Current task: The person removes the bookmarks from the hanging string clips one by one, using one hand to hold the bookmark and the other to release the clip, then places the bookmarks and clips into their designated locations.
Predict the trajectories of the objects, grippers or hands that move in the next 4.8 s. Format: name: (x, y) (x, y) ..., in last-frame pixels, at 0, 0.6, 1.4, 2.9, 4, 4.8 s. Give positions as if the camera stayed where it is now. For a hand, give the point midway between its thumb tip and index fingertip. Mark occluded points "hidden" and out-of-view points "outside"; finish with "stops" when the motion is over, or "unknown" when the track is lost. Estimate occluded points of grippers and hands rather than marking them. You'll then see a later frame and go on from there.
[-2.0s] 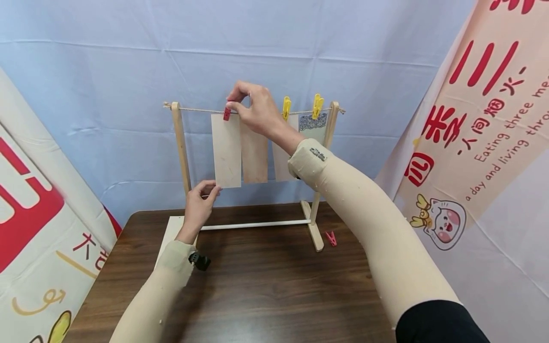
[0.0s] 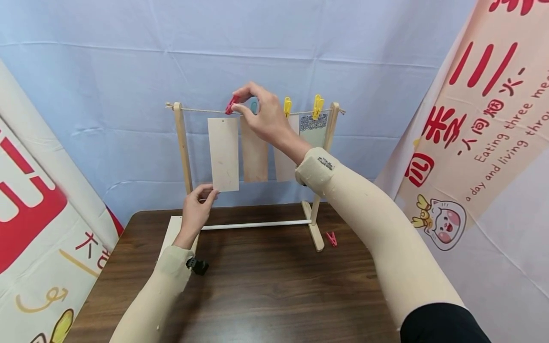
cream bookmark: (224, 154) (224, 158) (224, 162) (220, 174) (216, 185) (213, 192)
red clothespin: (232, 106) (232, 108) (236, 115) (260, 145) (273, 160) (284, 170)
left hand: (224, 189) (224, 192) (224, 197) (220, 208) (215, 219) (211, 225)
right hand: (239, 102) (240, 106) (245, 116) (267, 143) (279, 158) (291, 167)

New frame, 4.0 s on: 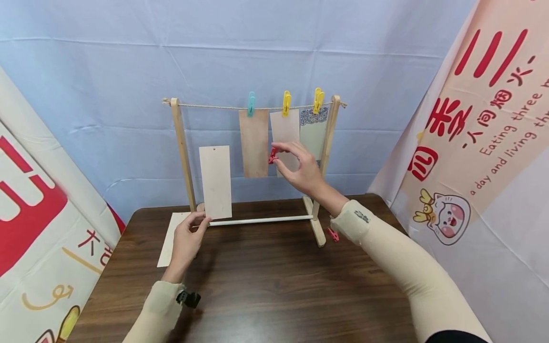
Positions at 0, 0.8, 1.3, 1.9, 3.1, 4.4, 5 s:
cream bookmark: (216, 182) (213, 189) (210, 193) (205, 200) (190, 211) (170, 221) (167, 224)
red clothespin: (273, 156) (284, 166) (291, 172) (300, 183) (324, 196) (336, 207) (339, 210)
left hand: (216, 216) (212, 222) (209, 226) (202, 232) (186, 244) (168, 254) (162, 256)
right hand: (279, 154) (291, 163) (298, 171) (307, 181) (330, 196) (341, 206) (344, 210)

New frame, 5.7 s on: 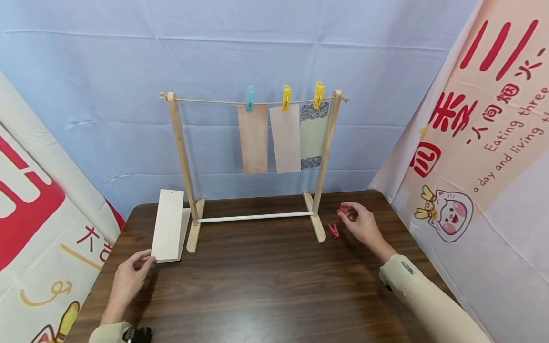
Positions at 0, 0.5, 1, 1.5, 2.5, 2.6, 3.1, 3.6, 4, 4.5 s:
cream bookmark: (168, 225) (169, 228) (172, 233) stops
red clothespin: (342, 211) (344, 215) (346, 218) (347, 220) (347, 222) (347, 222) (346, 221) (346, 223) (347, 223) (345, 229)
right hand: (346, 210) (348, 215) (350, 218) (350, 221) (348, 222) (348, 223) (348, 223) (349, 222) (350, 219) (348, 215)

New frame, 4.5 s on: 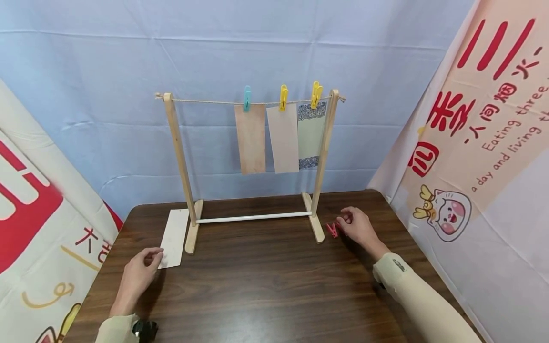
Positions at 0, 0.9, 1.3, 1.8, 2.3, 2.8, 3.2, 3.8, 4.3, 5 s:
left hand: (169, 252) (184, 238) (192, 227) (203, 220) (214, 212) (225, 208) (230, 201) (235, 195) (238, 190) (241, 185)
right hand: (346, 215) (336, 204) (331, 196) (325, 188) (318, 181) (311, 172) (304, 164) (293, 150) (284, 138) (275, 123)

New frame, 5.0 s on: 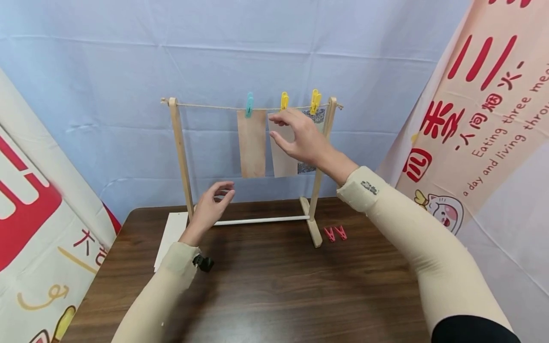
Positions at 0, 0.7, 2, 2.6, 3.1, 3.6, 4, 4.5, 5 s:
left hand: (241, 188) (245, 183) (252, 178) (252, 180) (253, 185) stops
right hand: (276, 128) (263, 115) (256, 101) (255, 100) (255, 100) (255, 102) (256, 104) stops

